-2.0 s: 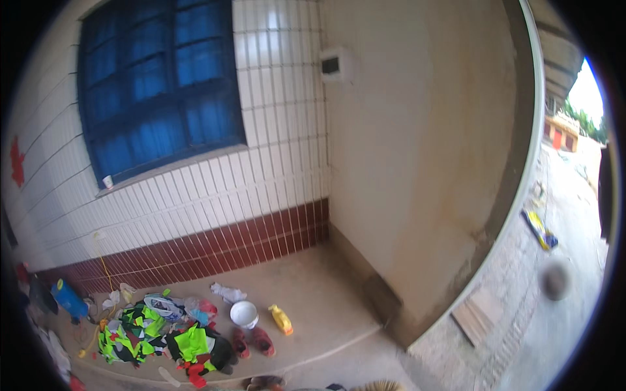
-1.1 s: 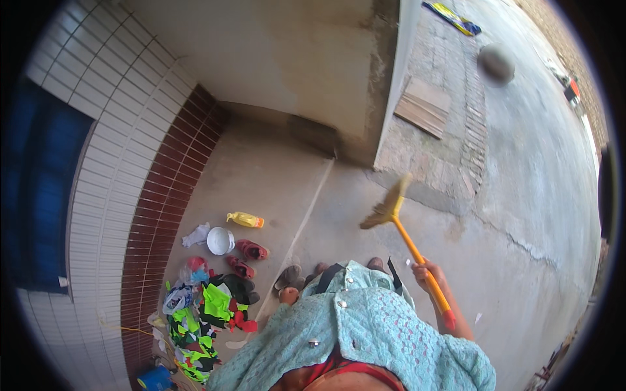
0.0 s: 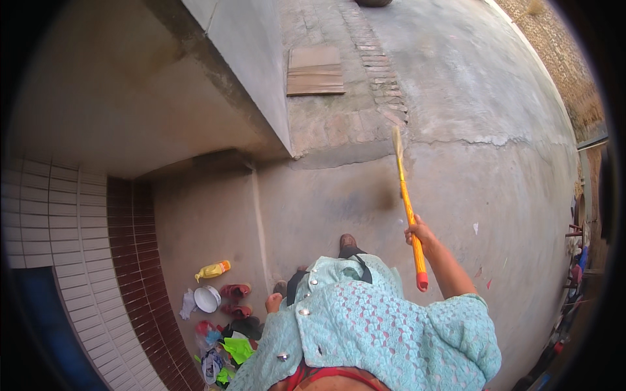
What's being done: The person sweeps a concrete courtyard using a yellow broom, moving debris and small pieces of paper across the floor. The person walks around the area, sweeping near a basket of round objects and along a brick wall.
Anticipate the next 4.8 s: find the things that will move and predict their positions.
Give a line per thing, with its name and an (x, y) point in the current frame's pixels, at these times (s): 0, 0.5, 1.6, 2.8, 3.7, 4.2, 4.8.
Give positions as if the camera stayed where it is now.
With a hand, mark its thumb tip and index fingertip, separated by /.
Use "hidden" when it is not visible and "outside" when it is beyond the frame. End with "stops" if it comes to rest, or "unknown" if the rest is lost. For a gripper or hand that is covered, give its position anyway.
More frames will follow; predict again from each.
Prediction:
yellow-handled broom: (406, 197) (391, 205) (396, 266) (439, 254) (443, 168) (472, 193) (450, 252)
left hand: (281, 294)/(280, 293) (278, 292)/(277, 293) (264, 227)/(262, 227) (290, 204)/(290, 203) (396, 170)/(395, 173) (424, 205)/(426, 203) (430, 226)/(428, 226)
right hand: (407, 230)/(411, 215) (409, 223)/(410, 218) (406, 267)/(406, 271) (429, 271)/(430, 270) (423, 179)/(431, 177) (436, 197)/(449, 203) (402, 282)/(399, 282)

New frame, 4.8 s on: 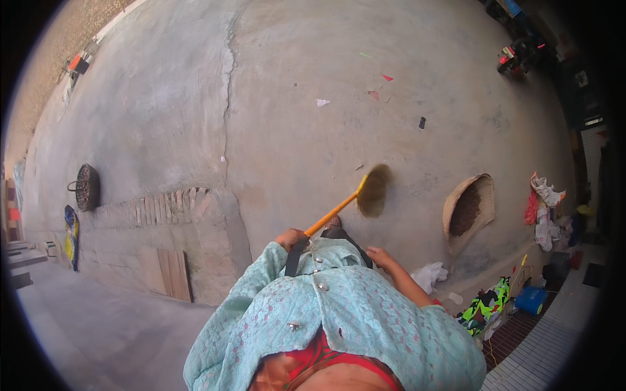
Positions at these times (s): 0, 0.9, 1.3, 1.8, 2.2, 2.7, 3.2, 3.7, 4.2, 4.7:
yellow-handled broom: (341, 206) (265, 120) (363, 117) (356, 134) (273, 120) (279, 83) (415, 95) (414, 116) (305, 84) (267, 51)
black rectangular scrap: (422, 123) (422, 123) (422, 123) (422, 123) (422, 123) (422, 123) (426, 116) (431, 107) (280, 13) (280, 13)
left hand: (308, 238)/(307, 240) (238, 202)/(240, 187) (303, 156)/(313, 153) (323, 150)/(325, 152) (246, 162)/(248, 158) (240, 151)/(244, 142) (371, 113)/(376, 113) (391, 123)/(391, 124) (291, 112)/(289, 113) (276, 88)/(270, 86)
right hand: (367, 253)/(368, 246) (388, 221)/(388, 220) (390, 210)/(387, 210) (402, 205)/(400, 203) (388, 195)/(387, 192) (387, 207)/(388, 206) (394, 232)/(392, 231) (406, 239)/(404, 237) (424, 179)/(422, 177) (415, 115)/(412, 114)

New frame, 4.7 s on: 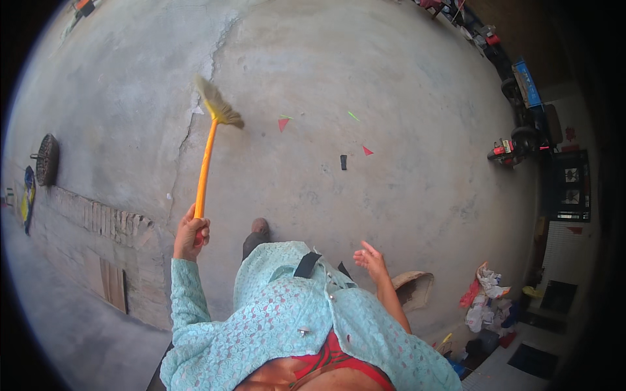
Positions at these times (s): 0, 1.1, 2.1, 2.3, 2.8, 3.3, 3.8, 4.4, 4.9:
yellow-handled broom: (208, 150) (311, 148) (328, 99) (356, 130) (316, 128) (245, 95) (309, 71) (360, 124) (289, 87)
red triangular scrap: (367, 151) (367, 151) (367, 151) (367, 151) (350, 125) (346, 113) (346, 113) (346, 113) (299, 92)
left hand: (205, 221)/(203, 202) (278, 183)/(276, 177) (285, 156)/(281, 147) (312, 162)/(312, 156) (286, 156)/(283, 153) (244, 142)/(236, 133) (288, 135)/(280, 121) (334, 150)/(331, 146) (284, 131)/(280, 125)
right hand: (363, 252)/(363, 243) (394, 209)/(391, 206) (383, 209)/(380, 206) (385, 212)/(382, 208) (389, 222)/(387, 218) (384, 205)/(381, 202) (378, 211)/(374, 208) (383, 219)/(380, 216) (382, 221)/(378, 218)

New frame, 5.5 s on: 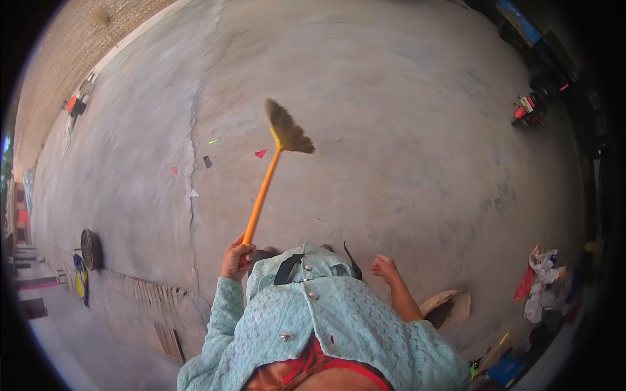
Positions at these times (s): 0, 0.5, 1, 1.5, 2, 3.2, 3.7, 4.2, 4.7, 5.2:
yellow-handled broom: (269, 175) (245, 180) (231, 125) (350, 117) (294, 130) (363, 155) (302, 154) (254, 116) (330, 102) (328, 115)
left hand: (249, 246)/(250, 231) (240, 237)/(239, 226) (227, 185)/(224, 175) (314, 155)/(318, 150) (263, 165)/(265, 163) (311, 162)/(318, 164) (243, 177)/(248, 177) (231, 161)/(232, 155) (293, 139)/(296, 135) (292, 139)/(294, 138)
right hand: (377, 260)/(377, 256) (344, 195)/(343, 187) (365, 206)/(366, 204) (396, 195)/(395, 195) (386, 201)/(385, 201) (385, 202)/(388, 196) (382, 147)/(380, 141) (361, 134)/(359, 131) (373, 159)/(373, 154) (402, 107)/(399, 104)

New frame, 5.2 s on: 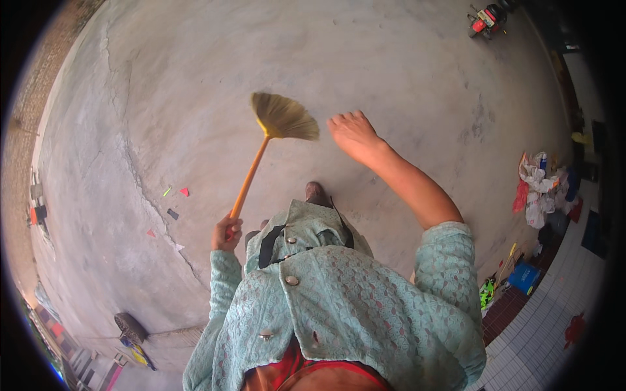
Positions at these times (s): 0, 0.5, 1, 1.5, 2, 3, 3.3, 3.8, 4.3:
yellow-handled broom: (256, 161) (171, 182) (155, 118) (212, 95) (144, 132) (219, 23) (242, 46) (147, 88) (198, 24)
left hand: (233, 219)/(235, 211) (186, 238)/(183, 227) (157, 200)/(159, 186) (193, 142)/(201, 136) (150, 175)/(152, 174) (139, 103)/(147, 100) (170, 162)/(170, 163) (189, 167)/(188, 165) (202, 161)/(199, 158)
right hand: (342, 134)/(337, 129) (251, 103)/(247, 102) (208, 77)/(210, 81) (267, 83)/(268, 83) (213, 87)/(212, 88) (211, 42)/(214, 42) (232, 59)/(234, 59) (163, 87)/(163, 89) (222, 34)/(220, 33)

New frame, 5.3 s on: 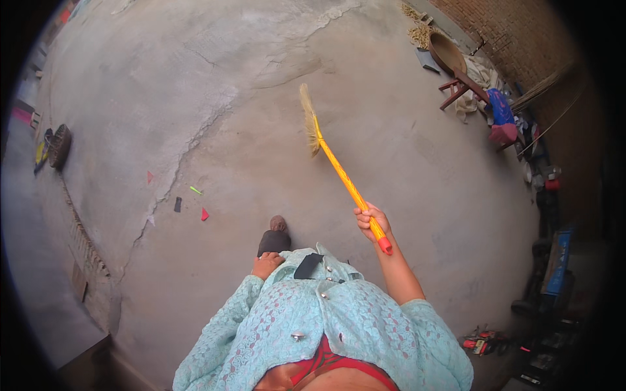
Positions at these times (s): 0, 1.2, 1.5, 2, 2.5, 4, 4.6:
yellow-handled broom: (335, 164) (314, 111) (357, 98) (371, 125) (315, 63) (309, 6) (309, 19)
left hand: (282, 269)/(285, 262) (299, 231)/(298, 225) unknown
right hand: (367, 211)/(361, 205) (342, 128)/(339, 128) (388, 132)/(382, 126) (373, 133)/(372, 135) (349, 75)/(344, 76) (342, 11)/(336, 12) (317, 16)/(315, 18)

